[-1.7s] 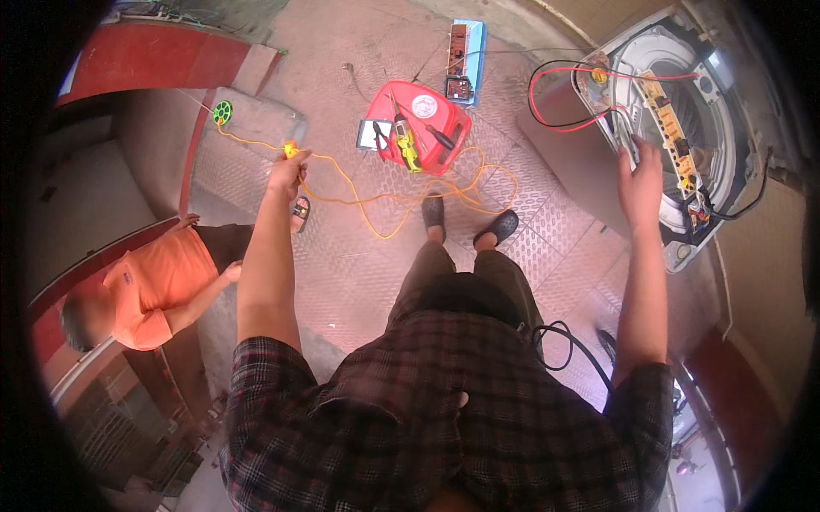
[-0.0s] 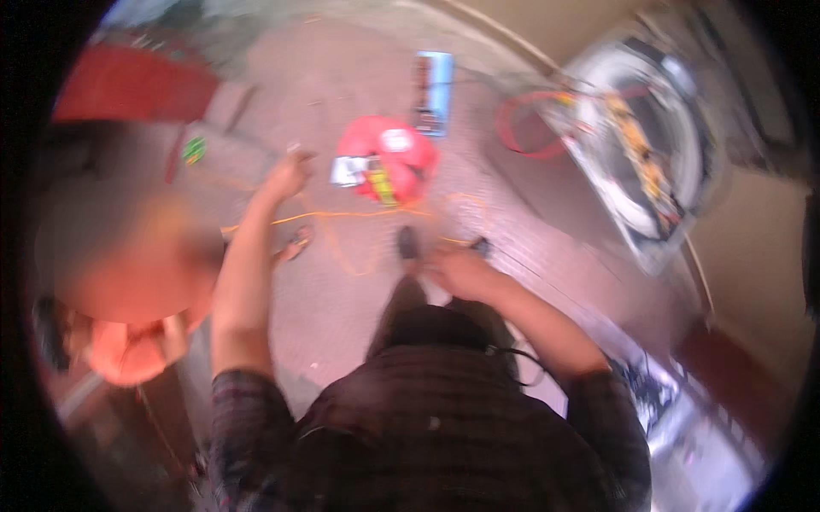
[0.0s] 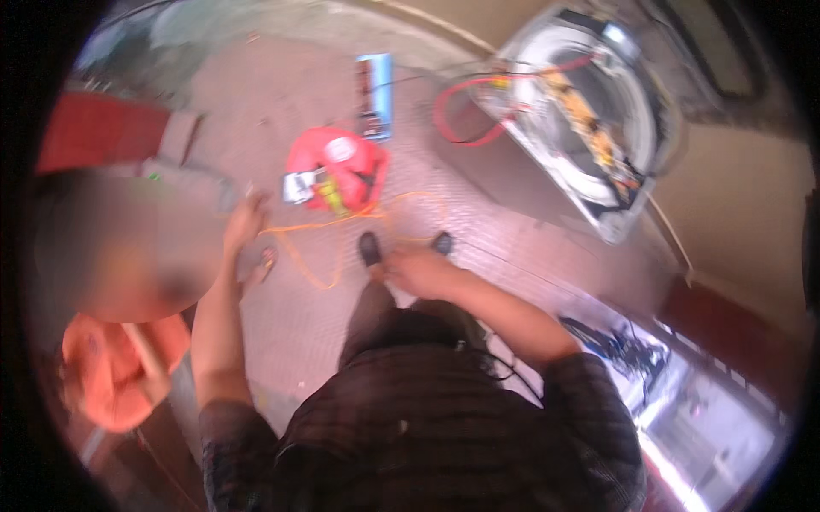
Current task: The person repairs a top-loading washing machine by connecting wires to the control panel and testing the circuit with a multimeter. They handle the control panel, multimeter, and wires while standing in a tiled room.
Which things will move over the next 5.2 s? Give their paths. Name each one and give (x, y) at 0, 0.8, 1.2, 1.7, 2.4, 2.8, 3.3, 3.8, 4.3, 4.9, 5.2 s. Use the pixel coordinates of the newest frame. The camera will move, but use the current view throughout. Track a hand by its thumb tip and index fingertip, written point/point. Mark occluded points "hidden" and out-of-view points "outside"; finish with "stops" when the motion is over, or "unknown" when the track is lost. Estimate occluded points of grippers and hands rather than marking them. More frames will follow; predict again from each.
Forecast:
red and black test leads: (442, 105) (442, 105) (458, 94) (459, 94) (463, 103) (483, 76) stops
left hand: (264, 212)/(271, 199) (338, 374)/(340, 379) (347, 367)/(350, 368) (345, 368)/(347, 363) (337, 353)/(344, 352) (334, 353)/(340, 352) (373, 275)/(377, 264) (357, 299)/(356, 296) (341, 312)/(344, 309) (333, 326)/(334, 326) (331, 325)/(331, 326)
right hand: (393, 276)/(396, 269) (486, 265)/(483, 263) (544, 140)/(552, 129) (549, 132)/(554, 123) (483, 203)/(484, 194) (500, 224)/(500, 217) (506, 280)/(506, 279) (504, 273)/(503, 272) (492, 272)/(492, 269) (474, 276)/(476, 277) (472, 273)/(474, 274)

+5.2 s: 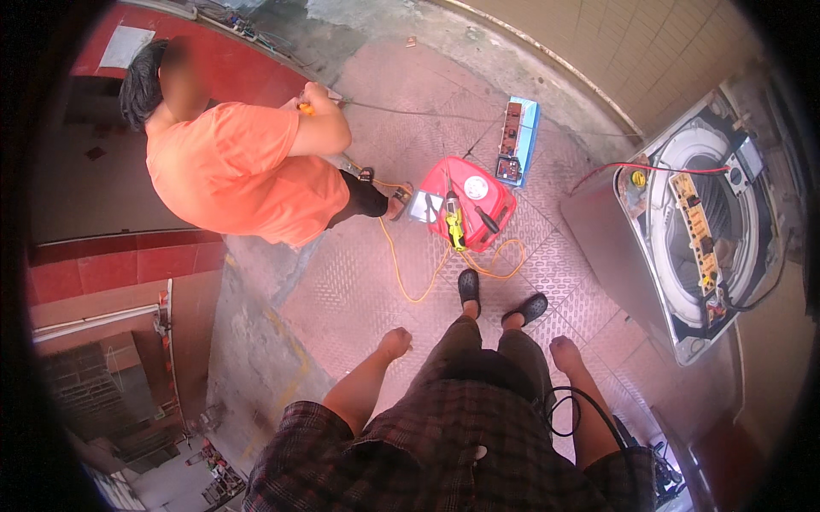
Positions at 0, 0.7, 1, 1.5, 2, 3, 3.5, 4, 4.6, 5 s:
left hand: (407, 336)/(407, 337) (409, 343)/(409, 338) (410, 318)/(410, 320) (429, 309)/(430, 312) (429, 322)/(428, 323) (424, 317)/(423, 319) stops
right hand: (551, 342)/(553, 343) (548, 348)/(553, 348) (556, 335)/(558, 332) (636, 344)/(639, 336) (690, 303)/(709, 293) (693, 296)/(708, 284) stops

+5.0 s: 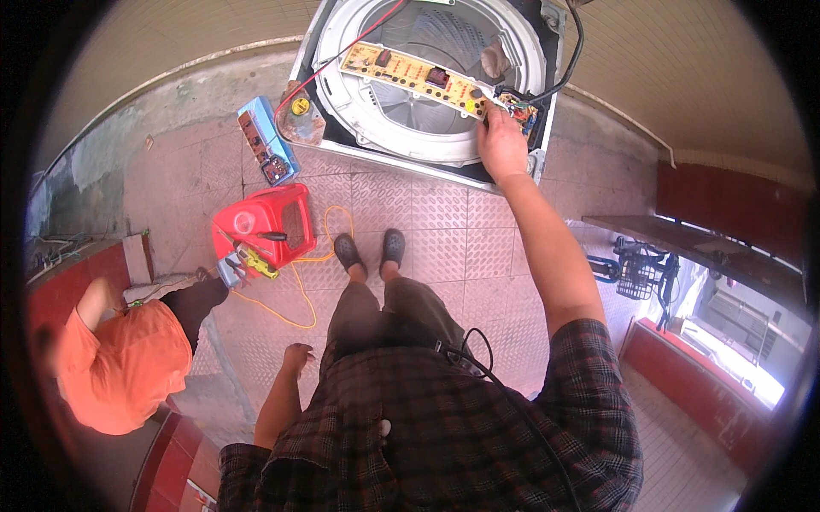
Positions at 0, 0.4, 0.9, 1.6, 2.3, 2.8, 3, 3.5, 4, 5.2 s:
left hand: (309, 348)/(312, 348) (313, 359)/(312, 352) (334, 357)/(330, 352) (330, 361)/(329, 357) (330, 363)/(324, 360) (327, 362)/(322, 359) (326, 363)/(321, 361) (321, 363)/(319, 359) (309, 350)/(314, 352) (317, 350)/(322, 351)
right hand: (482, 125)/(488, 103) (482, 128)/(490, 114) (421, 214)/(412, 199) (385, 236)/(374, 225) (384, 242)/(377, 231) (391, 245)/(386, 236) (397, 246)/(392, 237) (398, 243)/(395, 233) (466, 142)/(478, 114) (474, 126)/(494, 100)

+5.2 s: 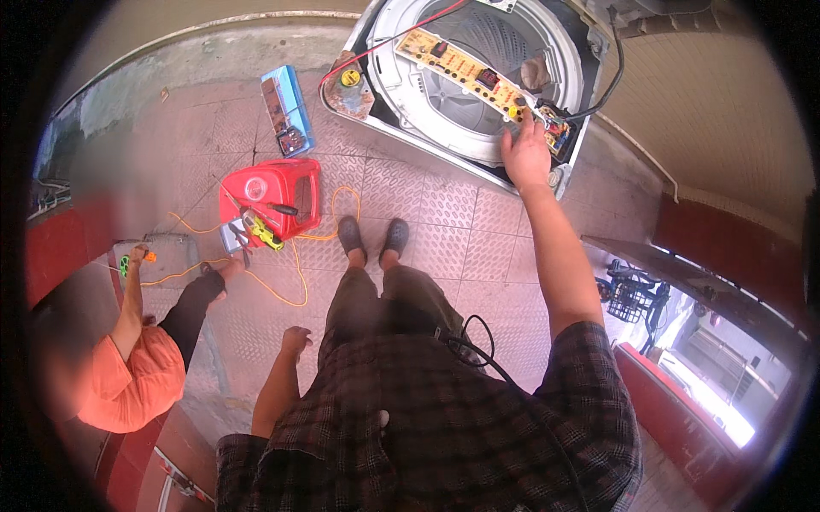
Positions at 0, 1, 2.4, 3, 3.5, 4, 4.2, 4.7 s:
left hand: (305, 332)/(310, 334) (300, 331)/(305, 334) (302, 348)/(302, 343) (301, 349)/(302, 343) (299, 328)/(300, 333) (294, 334)/(295, 335) stops

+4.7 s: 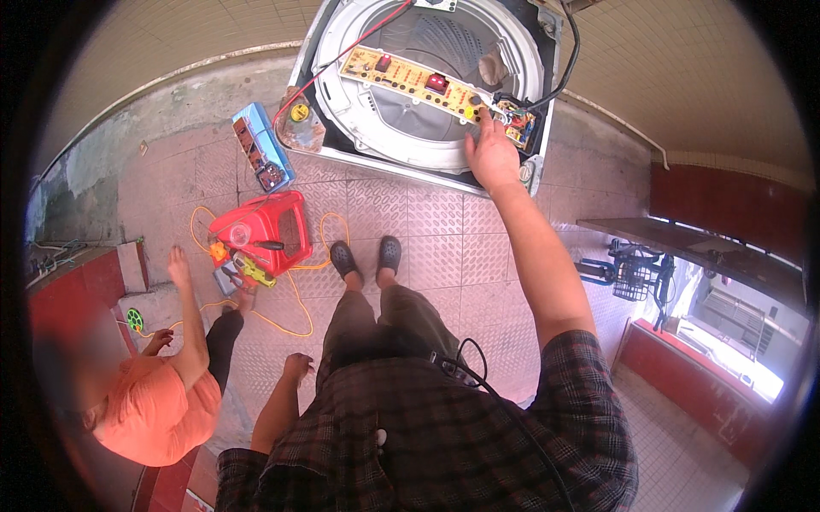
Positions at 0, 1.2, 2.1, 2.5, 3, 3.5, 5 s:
analog multimeter: (436, 5) (436, 5) (436, 5) (436, 5) (436, 5) (436, 5) outside
red and black test leads: (287, 104) (287, 104) (287, 104) (287, 104) (287, 104) (287, 104) (322, 63)
left hand: (310, 361)/(311, 361) (315, 368)/(315, 364) (315, 386)/(313, 389) (297, 351)/(292, 344) (299, 292)/(293, 280) (318, 291)/(309, 277) outside
right hand: (470, 137)/(487, 111) (470, 136)/(487, 110) (472, 136)/(487, 109) (472, 143)/(486, 116) (459, 233)/(466, 223) (473, 284)/(474, 273) (503, 221)/(503, 210)

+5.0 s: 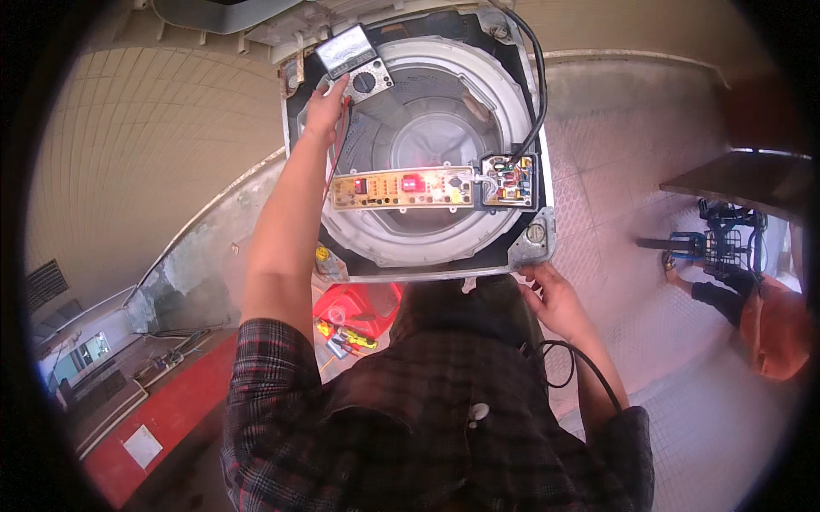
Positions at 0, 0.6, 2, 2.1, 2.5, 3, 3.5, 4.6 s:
analog multimeter: (355, 64) (361, 63) (220, 397) (251, 411) (287, 453) (305, 462) (339, 384) (434, 318)
red and black test leads: (333, 173) (330, 195) (326, 386) (350, 398) (371, 429) (390, 409) (400, 367) (487, 315)
left hand: (349, 75)/(338, 85) (349, 52)/(348, 71) (234, 415)/(231, 389) (265, 422)/(262, 399) (296, 460)/(290, 446) (307, 474)/(306, 460) (334, 395)/(342, 385) (432, 323)/(437, 319)
right hand: (526, 291)/(527, 277) (509, 290)/(512, 279) (419, 343)/(405, 323) (386, 379)/(360, 354) (413, 415)/(418, 403) (464, 333)/(473, 321) (438, 346)/(436, 335) (470, 353)/(476, 352)

